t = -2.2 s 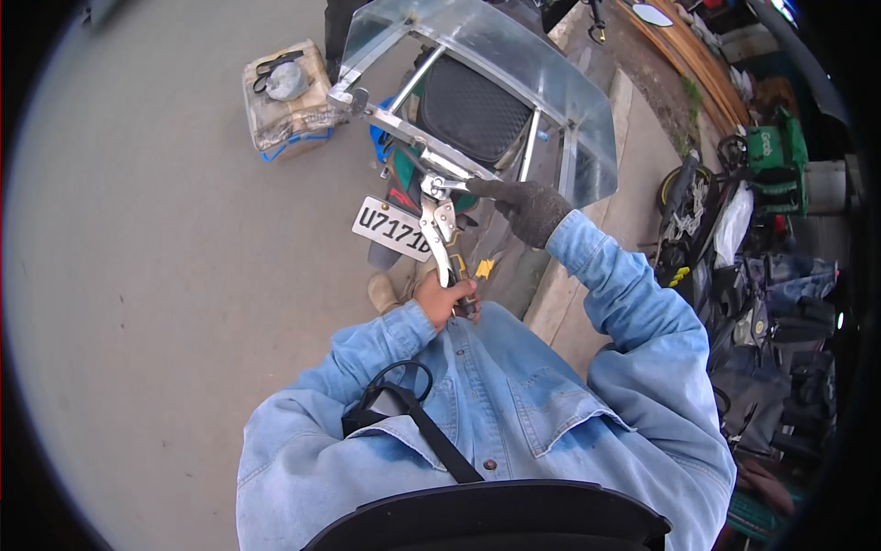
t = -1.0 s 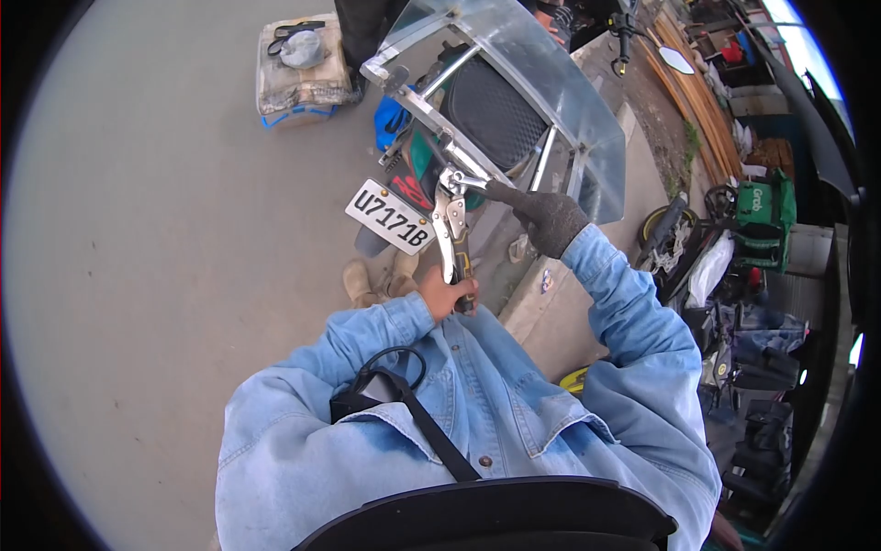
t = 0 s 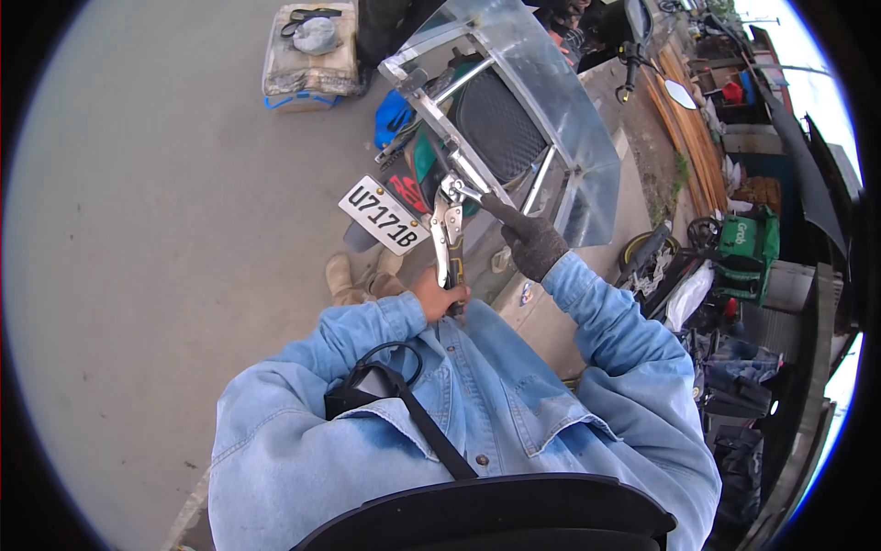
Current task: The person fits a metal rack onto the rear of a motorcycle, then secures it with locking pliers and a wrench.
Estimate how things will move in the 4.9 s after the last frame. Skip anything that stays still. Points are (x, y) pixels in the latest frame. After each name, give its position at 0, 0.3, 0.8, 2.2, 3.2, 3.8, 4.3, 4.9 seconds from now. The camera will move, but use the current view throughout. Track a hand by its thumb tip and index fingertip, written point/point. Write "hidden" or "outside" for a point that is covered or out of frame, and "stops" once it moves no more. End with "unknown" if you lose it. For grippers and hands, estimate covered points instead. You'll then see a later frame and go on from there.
silver locking pliers with black and yellow grip: (447, 240) (446, 239) (447, 239) (442, 240) (442, 219) (443, 237) stops
silver ring wrench: (479, 197) (480, 194) (476, 207) (471, 201) (455, 223) (531, 190) (522, 206) (466, 250)
left hand: (469, 288)/(462, 286) (465, 290)/(460, 288) (464, 291)/(459, 287) (455, 291)/(448, 287) (458, 295)/(459, 270) (454, 283)/(451, 286) (450, 276)/(440, 276) (450, 277)/(441, 280)
right hand: (512, 233)/(491, 203) (514, 221)/(492, 194) (494, 241)/(483, 205) (488, 235)/(478, 188) (438, 226)/(440, 220) (540, 217)/(535, 205) (520, 228)/(522, 211) (464, 274)/(455, 253)

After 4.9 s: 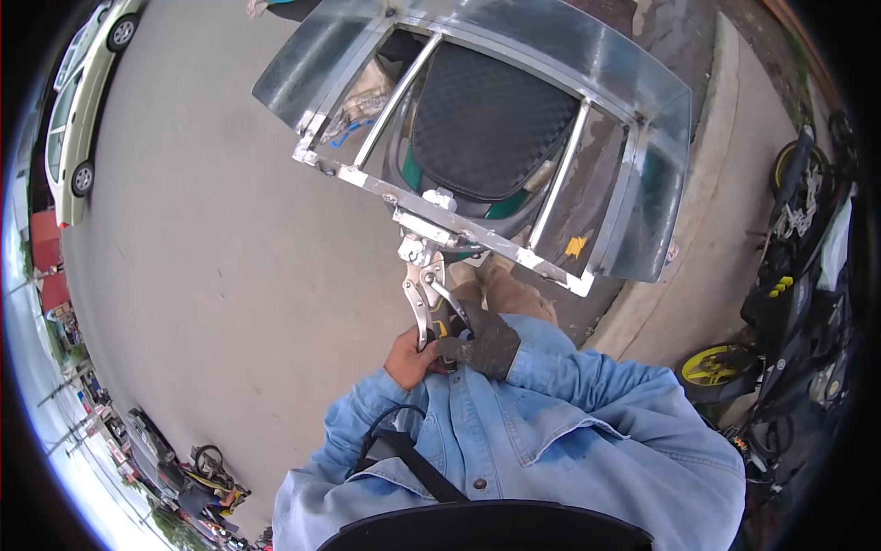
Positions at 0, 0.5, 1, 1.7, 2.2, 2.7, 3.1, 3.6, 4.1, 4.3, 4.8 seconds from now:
silver locking pliers with black and yellow grip: (428, 298) (434, 293) (457, 280) (475, 284) (469, 273) (475, 264) (479, 269) (464, 287) (474, 282) stops
silver ring wrench: (456, 309) (461, 308) (492, 284) (487, 292) (477, 293) (485, 310) (516, 294) (478, 325) (530, 233) (493, 169) (467, 161)
left hand: (444, 340)/(448, 335) (414, 336)/(423, 343) (428, 330)/(448, 309) (457, 331)/(466, 286) (451, 320)/(464, 279) (459, 313)/(464, 281) (466, 306)/(476, 278) (481, 303)/(494, 286) (478, 291)/(496, 278) stops
right hand: (440, 345)/(451, 310) (455, 342)/(459, 319) (469, 309)/(480, 294) (482, 294)/(496, 268) (474, 290)/(489, 267) (479, 296)/(499, 273) (493, 299)/(509, 279) (496, 355)/(494, 324) (572, 245)/(561, 222) (537, 157)/(509, 148) (489, 139)/(464, 143)

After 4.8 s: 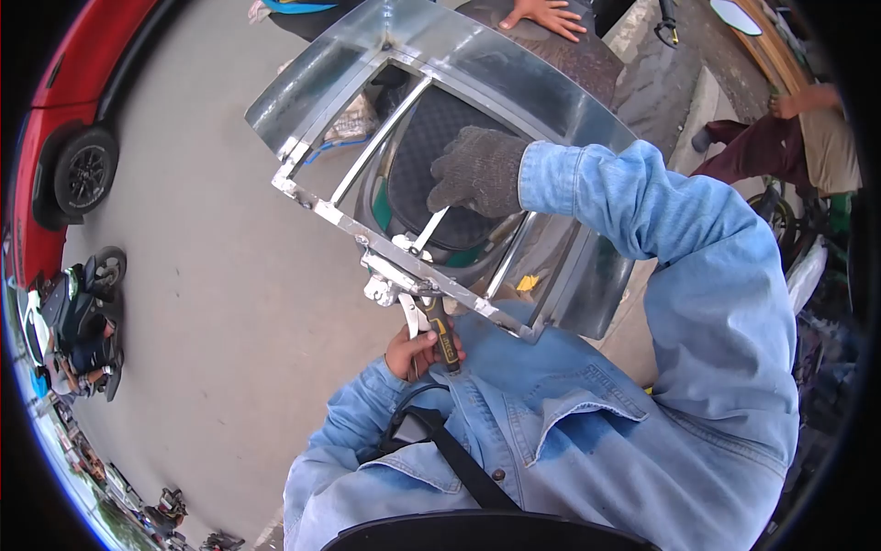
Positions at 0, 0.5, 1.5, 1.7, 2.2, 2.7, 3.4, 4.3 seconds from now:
silver ring wrench: (439, 216) (434, 201) (436, 193) (439, 199) (418, 196) (398, 197) (430, 210) (411, 204)
left hand: (434, 334)/(448, 321) (430, 333)/(448, 322) (441, 325)/(452, 329) (440, 327)/(453, 327) (438, 326)/(453, 321) (443, 325)/(455, 321) (434, 312)/(455, 320) (432, 313)/(454, 322)
right hand: (462, 198)/(439, 199) (477, 192)/(461, 184) (483, 192)/(459, 178) (464, 194)/(451, 183) (433, 181)/(422, 179) (409, 179)/(404, 185) (455, 198)/(437, 197) (425, 189)/(423, 187)

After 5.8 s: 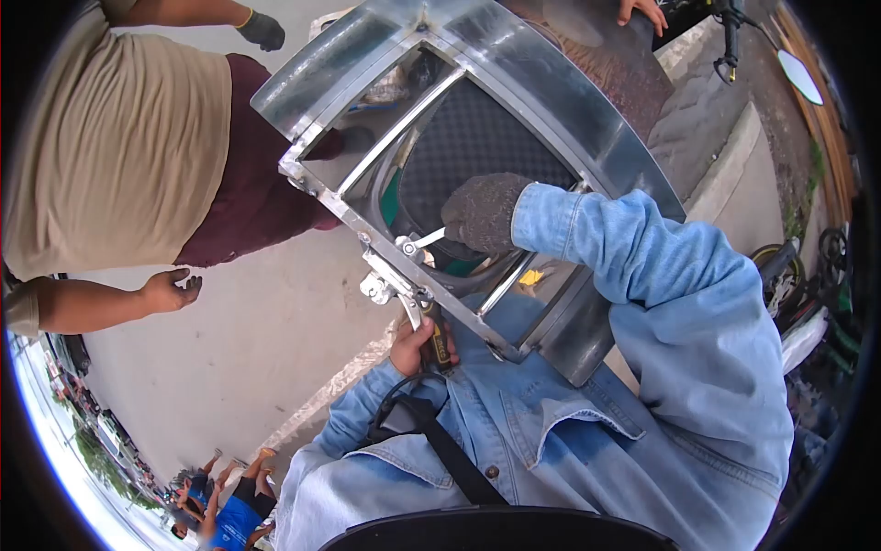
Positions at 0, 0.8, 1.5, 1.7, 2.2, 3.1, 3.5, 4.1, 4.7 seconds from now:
silver ring wrench: (440, 234) (420, 219) (443, 249) (442, 242) (422, 222) (431, 228) (439, 253) (429, 230) (407, 221)
right hand: (457, 234)/(463, 229) (434, 205)/(444, 199) (463, 259)/(458, 251) (461, 243)/(463, 238) (428, 212)/(439, 204) (443, 215)/(444, 212) (456, 263)/(456, 255) (436, 216)/(446, 210) (415, 203)/(420, 196)

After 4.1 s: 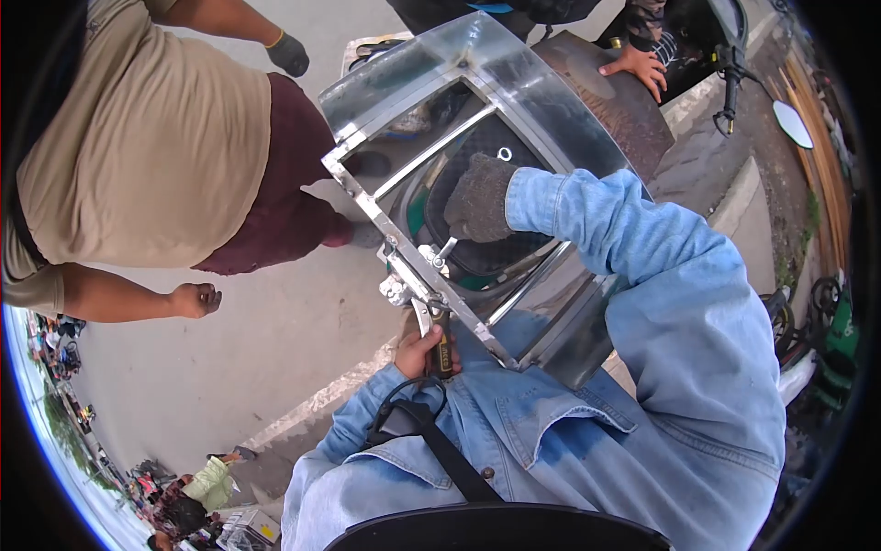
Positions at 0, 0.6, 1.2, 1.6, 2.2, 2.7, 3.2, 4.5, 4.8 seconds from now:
silver ring wrench: (454, 238) (436, 228) (440, 229) (451, 237) (442, 231) (450, 242) (456, 263) (438, 231) (446, 234)
right hand: (462, 226)/(471, 224) (446, 213)/(449, 209) (448, 216)/(454, 210) (463, 225)/(466, 227) (455, 219)/(461, 217) (463, 235)/(468, 235) (466, 269)/(472, 268) (448, 213)/(451, 214) (455, 224)/(459, 222)

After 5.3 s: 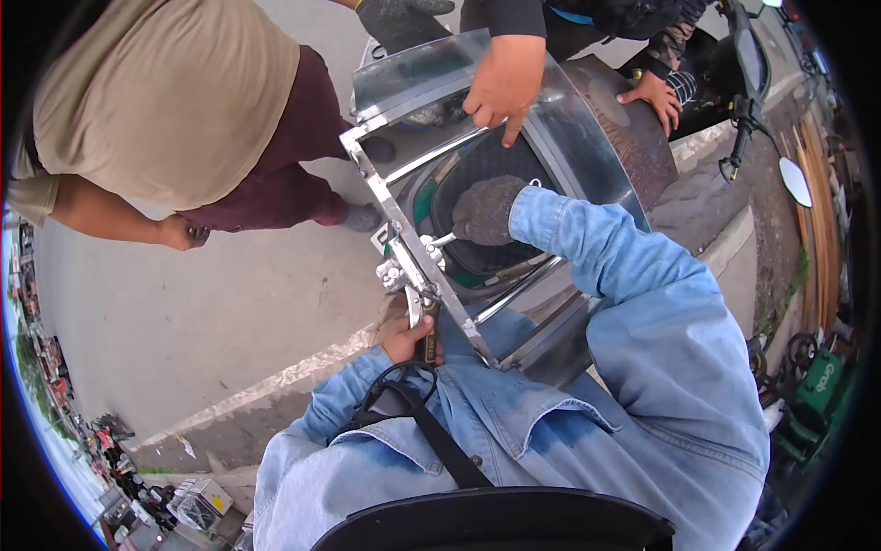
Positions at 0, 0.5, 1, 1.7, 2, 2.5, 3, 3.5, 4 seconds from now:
silver locking pliers with black and yellow grip: (421, 315) (422, 315) (422, 313) (421, 315) (406, 318) (401, 310) (412, 312) (414, 363) (475, 390)
silver ring wrench: (453, 237) (456, 245) (454, 256) (544, 221) (641, 454) (412, 339) (430, 337) (419, 394) hidden
left hand: (428, 315)/(434, 330) (429, 315)/(433, 327) (429, 315)/(434, 328) (427, 319)/(428, 333) (416, 322)/(416, 331) (405, 320)/(413, 320) (401, 320)/(402, 319) (381, 381)/(383, 371) (355, 344)/(357, 327)
right hand: (468, 231)/(472, 228) (463, 243)/(469, 242) (470, 274)/(471, 274) (568, 260)/(573, 235) (607, 432)/(619, 420) (384, 346)/(413, 327) (397, 342)/(424, 319) (397, 399)/(414, 382) (456, 398)/(461, 397)

